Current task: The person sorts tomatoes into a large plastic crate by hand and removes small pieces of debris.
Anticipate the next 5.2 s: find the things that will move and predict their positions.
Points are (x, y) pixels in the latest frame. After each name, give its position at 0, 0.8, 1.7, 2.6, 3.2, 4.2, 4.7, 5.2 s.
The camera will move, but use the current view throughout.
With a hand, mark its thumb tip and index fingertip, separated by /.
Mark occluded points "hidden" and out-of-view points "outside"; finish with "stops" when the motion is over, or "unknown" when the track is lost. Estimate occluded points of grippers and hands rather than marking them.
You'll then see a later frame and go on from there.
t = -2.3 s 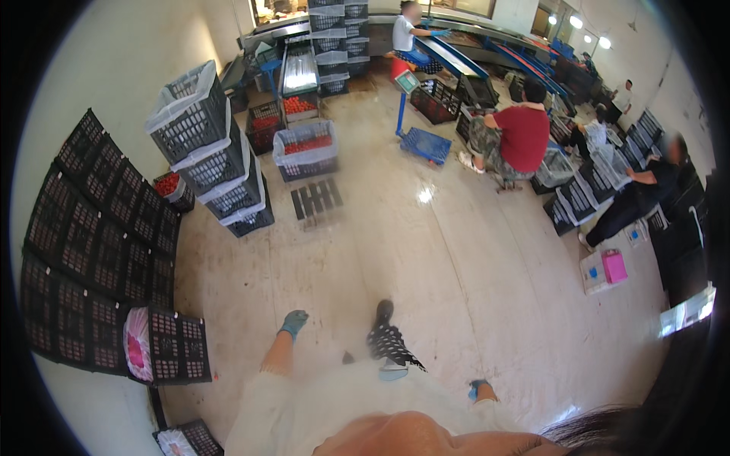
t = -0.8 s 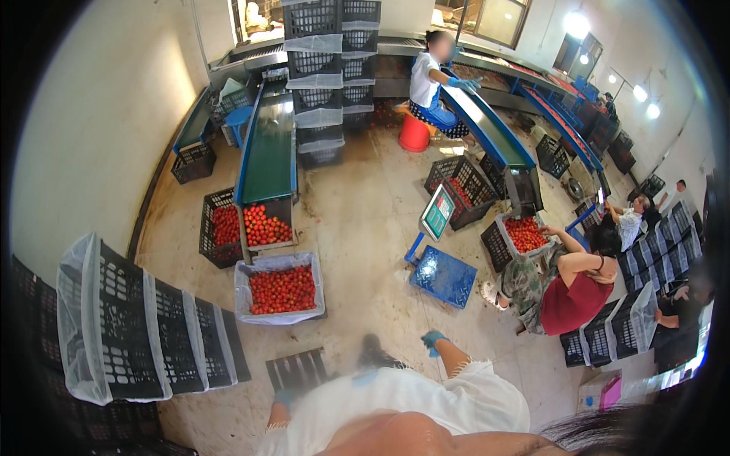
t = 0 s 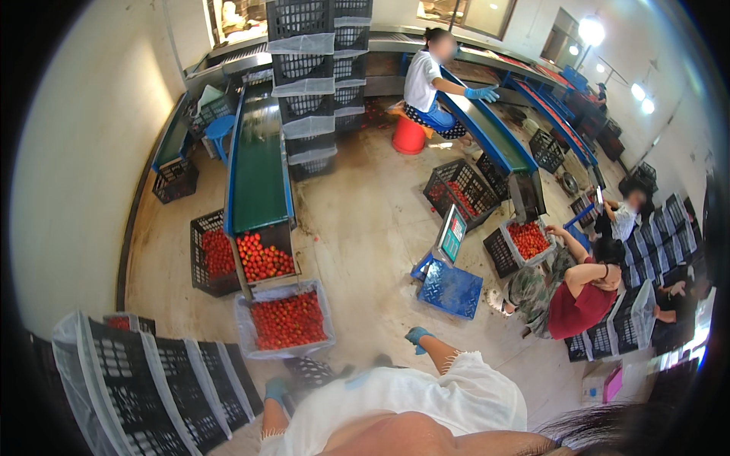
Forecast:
metal chute gate with lever: (271, 279) (271, 279) (271, 279) (296, 287) (289, 295) (284, 297) (281, 298) (291, 296)
pile of red tomatoes: (262, 259) (262, 259) (262, 259) (267, 256) (266, 269) (279, 274) (282, 276) (290, 289)
left hand: (286, 375)/(287, 373) (270, 328)/(271, 326) (314, 338)/(311, 325) (295, 282)/(284, 266) (294, 281)/(288, 268) (265, 260)/(255, 248) (269, 264)/(259, 252) (296, 281)/(292, 269)
right hand: (405, 341)/(407, 339) (319, 273)/(326, 266) (305, 272)/(306, 270) (313, 293)/(315, 288) (311, 289)/(313, 285) (311, 293)/(312, 289) stops

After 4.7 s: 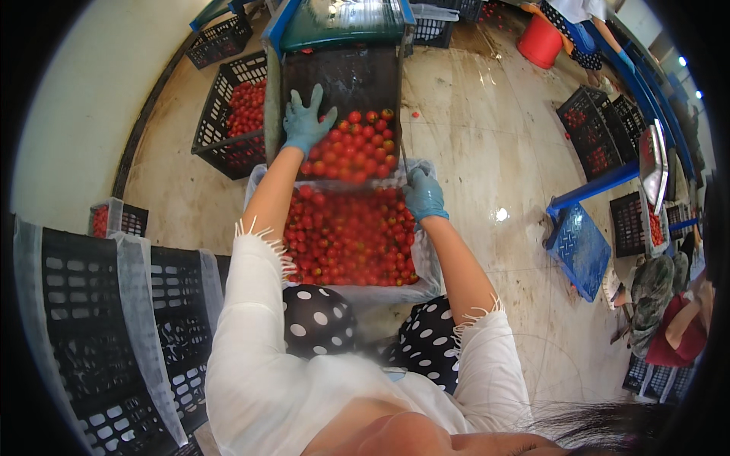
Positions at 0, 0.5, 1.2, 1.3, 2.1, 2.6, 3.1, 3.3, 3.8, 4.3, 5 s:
metal chute gate with lever: (344, 185) (366, 183) (353, 161) (341, 156) (340, 132) stops
pile of red tomatoes: (351, 150) (362, 175) hidden hidden hidden hidden hidden hidden hidden hidden hidden
left hand: (336, 112)/(322, 88) (382, 157)/(381, 132) (344, 183)/(343, 159) (342, 190)/(348, 172) (365, 249)/(374, 229) (311, 252)/(315, 235) (336, 272)/(342, 254) (321, 239)/(319, 217) (296, 205)/(296, 180) (404, 152)/(409, 124) (407, 182)/(411, 169)
right hand: (409, 188)/(410, 179) (406, 190)/(411, 181) (407, 186)/(411, 177) (404, 180)/(407, 171) (442, 166)/(441, 151) (433, 173)/(432, 160) (433, 174)/(432, 160) (443, 215)/(463, 141) (433, 419)/(505, 388) (610, 399)/(652, 355) (471, 177)/(468, 162)

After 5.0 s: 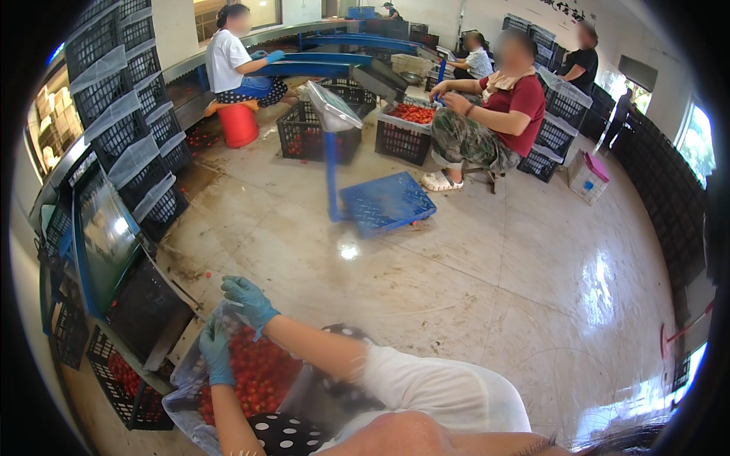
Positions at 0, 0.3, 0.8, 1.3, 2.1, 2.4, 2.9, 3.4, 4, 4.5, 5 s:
left hand: (218, 324)/(215, 315) (223, 323)/(220, 316) (230, 325)/(226, 318) (233, 327)/(228, 319) (240, 324)/(240, 320) (243, 323)/(243, 321) (248, 324)/(248, 324) (249, 326)/(249, 324) stops

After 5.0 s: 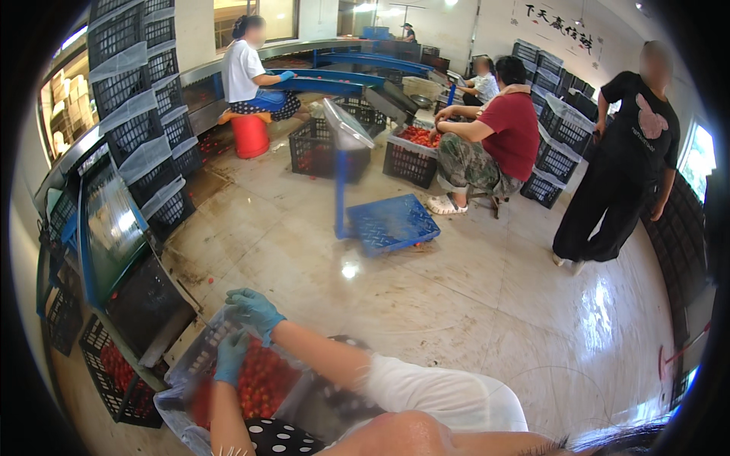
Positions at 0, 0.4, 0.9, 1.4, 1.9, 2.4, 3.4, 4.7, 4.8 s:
right hand: (234, 298)/(229, 293) (233, 297)/(230, 293) (236, 299)/(232, 294) (232, 304)/(227, 300) (229, 307)/(225, 304) (230, 307)/(226, 303) (226, 311)/(223, 309) (216, 323)/(212, 319) (214, 325)/(210, 319)

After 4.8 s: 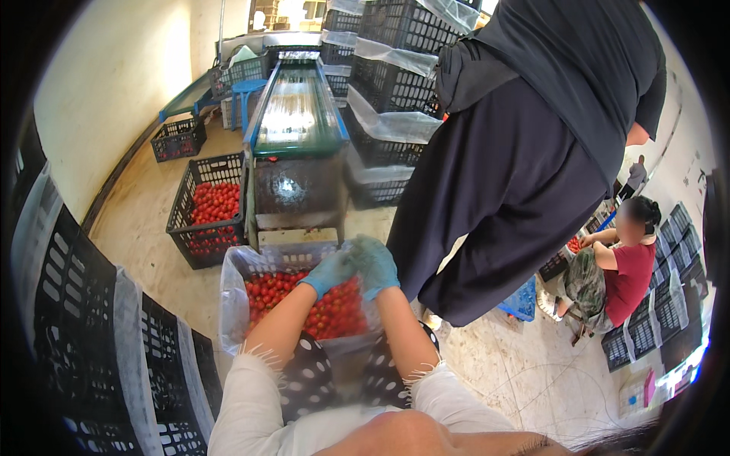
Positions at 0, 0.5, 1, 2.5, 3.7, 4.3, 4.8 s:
left hand: (353, 266)/(356, 262) (342, 266)/(344, 261) (334, 264)/(337, 263) (329, 264)/(333, 260) (330, 267)/(330, 262) (344, 266)/(344, 265) (343, 270)/(343, 265)
right hand: (364, 242)/(361, 237) (349, 243)/(348, 234) (342, 233)/(340, 223) (335, 253)/(332, 242) (364, 229)/(361, 221) (387, 245)/(384, 236) (389, 239)/(386, 232)

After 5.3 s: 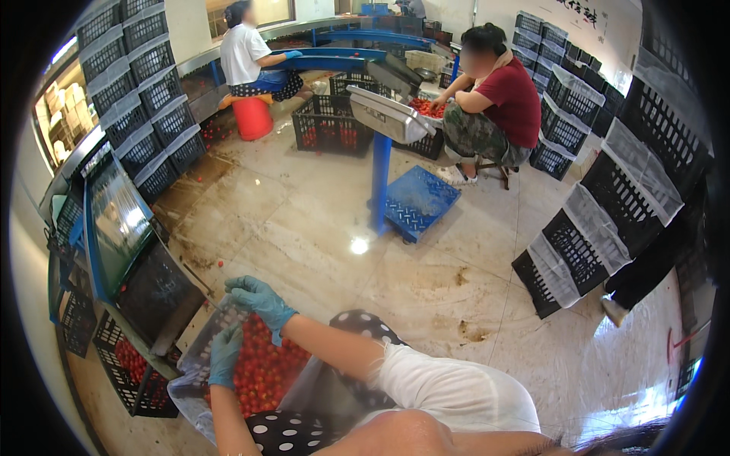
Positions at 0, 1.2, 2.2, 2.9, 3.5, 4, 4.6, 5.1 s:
left hand: (241, 332)/(241, 327) (221, 318)/(223, 324) (221, 328)/(224, 323) (228, 330)/(228, 328) (238, 325)/(238, 320) stops
right hand: (235, 293)/(228, 286) (314, 375)/(302, 353) (245, 351)/(234, 339) (253, 313)/(247, 303) (253, 319)/(244, 308) (251, 316)/(244, 308) (245, 314)/(240, 310) (243, 313)/(241, 311)

